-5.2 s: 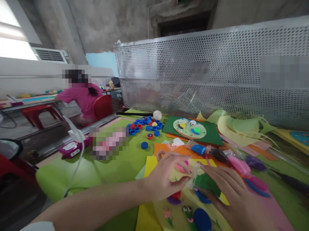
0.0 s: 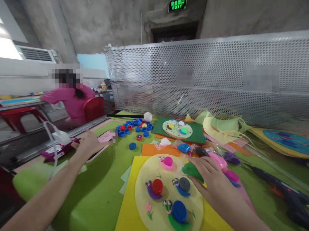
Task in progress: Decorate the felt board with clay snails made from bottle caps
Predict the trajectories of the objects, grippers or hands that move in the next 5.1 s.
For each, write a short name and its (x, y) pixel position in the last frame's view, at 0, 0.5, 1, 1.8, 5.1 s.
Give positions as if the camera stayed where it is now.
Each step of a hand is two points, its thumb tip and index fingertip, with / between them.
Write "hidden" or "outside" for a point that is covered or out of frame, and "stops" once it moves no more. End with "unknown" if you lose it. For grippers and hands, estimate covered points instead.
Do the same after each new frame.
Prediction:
right hand: (192, 173)/(188, 159) (191, 174)/(187, 159) (191, 171)/(188, 157) (192, 173)/(188, 158) (201, 154)/(208, 161)

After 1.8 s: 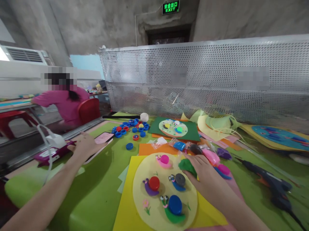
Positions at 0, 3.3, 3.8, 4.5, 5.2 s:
green clay in clear plastic bag: (187, 167) (191, 170) (191, 168) (181, 167) (180, 174)
right hand: (187, 169)/(182, 155) (195, 151)/(202, 157) (187, 170)/(186, 161) (178, 174)/(175, 157) (175, 181)/(170, 166)

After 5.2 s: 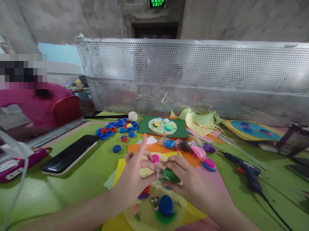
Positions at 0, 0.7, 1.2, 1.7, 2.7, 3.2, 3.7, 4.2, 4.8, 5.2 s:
green clay in clear plastic bag: (170, 175) (176, 164) (187, 155) (172, 170) (170, 175) (172, 171) (184, 158) (184, 161) stops
left hand: (155, 168)/(144, 135) (152, 151)/(139, 134) (153, 152)/(143, 136) (158, 167)/(154, 138) (159, 169)/(152, 138) (157, 161)/(147, 137) (153, 151)/(146, 137) (154, 152)/(148, 140) (153, 153)/(149, 140) (155, 155)/(151, 142)
right hand: (166, 182)/(160, 167) (171, 168)/(170, 154) (182, 154)/(183, 152) (169, 175)/(167, 160) (167, 179)/(163, 165) (169, 174)/(166, 162) (180, 159)/(180, 154) (181, 162)/(181, 157) (181, 161)/(181, 153) (180, 160)/(180, 153)

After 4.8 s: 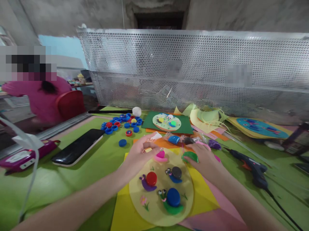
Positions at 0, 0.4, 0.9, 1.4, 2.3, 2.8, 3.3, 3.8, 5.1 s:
tiny piece of green clay: hidden hidden hidden hidden hidden (168, 165) (169, 168) (170, 173) (170, 171)
left hand: (161, 147)/(156, 135) (163, 149)/(158, 137) (161, 148)/(156, 135) (161, 147)/(156, 135) (167, 158)/(166, 143) (166, 163)/(166, 142) (166, 166)/(167, 149) (171, 171)/(171, 152) (170, 169)/(166, 141)
right hand: (186, 156)/(186, 149) (186, 155)/(185, 148) (184, 157)/(182, 148) (183, 161)/(183, 167) (175, 169)/(171, 170) (174, 172)/(168, 174) (174, 171)/(169, 174) (172, 175)/(172, 180) (171, 177)/(172, 179)

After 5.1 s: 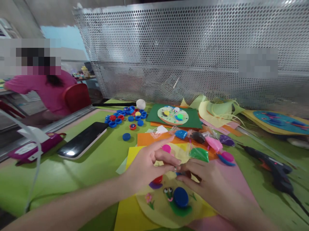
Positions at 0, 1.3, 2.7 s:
left hand: (178, 168)/(173, 136) (173, 206)/(194, 164) (186, 213)/(222, 200)
right hand: (178, 176)/(179, 177) (182, 177)/(185, 179) (179, 180)/(181, 185)

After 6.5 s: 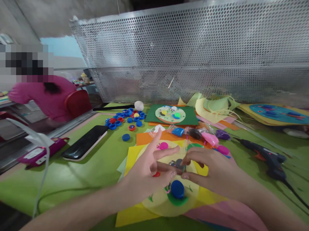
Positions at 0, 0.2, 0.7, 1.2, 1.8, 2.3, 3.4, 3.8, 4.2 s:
left hand: (173, 170)/(156, 131) (175, 172)/(163, 134) (179, 174)/(159, 132) (181, 166)/(168, 144) (177, 157)/(168, 142) (177, 158)/(172, 144) (180, 176)/(188, 163) (176, 177)/(188, 175) (178, 178)/(187, 178)
right hand: (182, 173)/(185, 170) (180, 178)/(183, 176) (181, 173)/(184, 171) (181, 173)/(185, 174) (182, 161)/(178, 168) (182, 164)/(180, 173) (178, 180)/(175, 179) (181, 182)/(178, 180) (180, 181)/(178, 181)

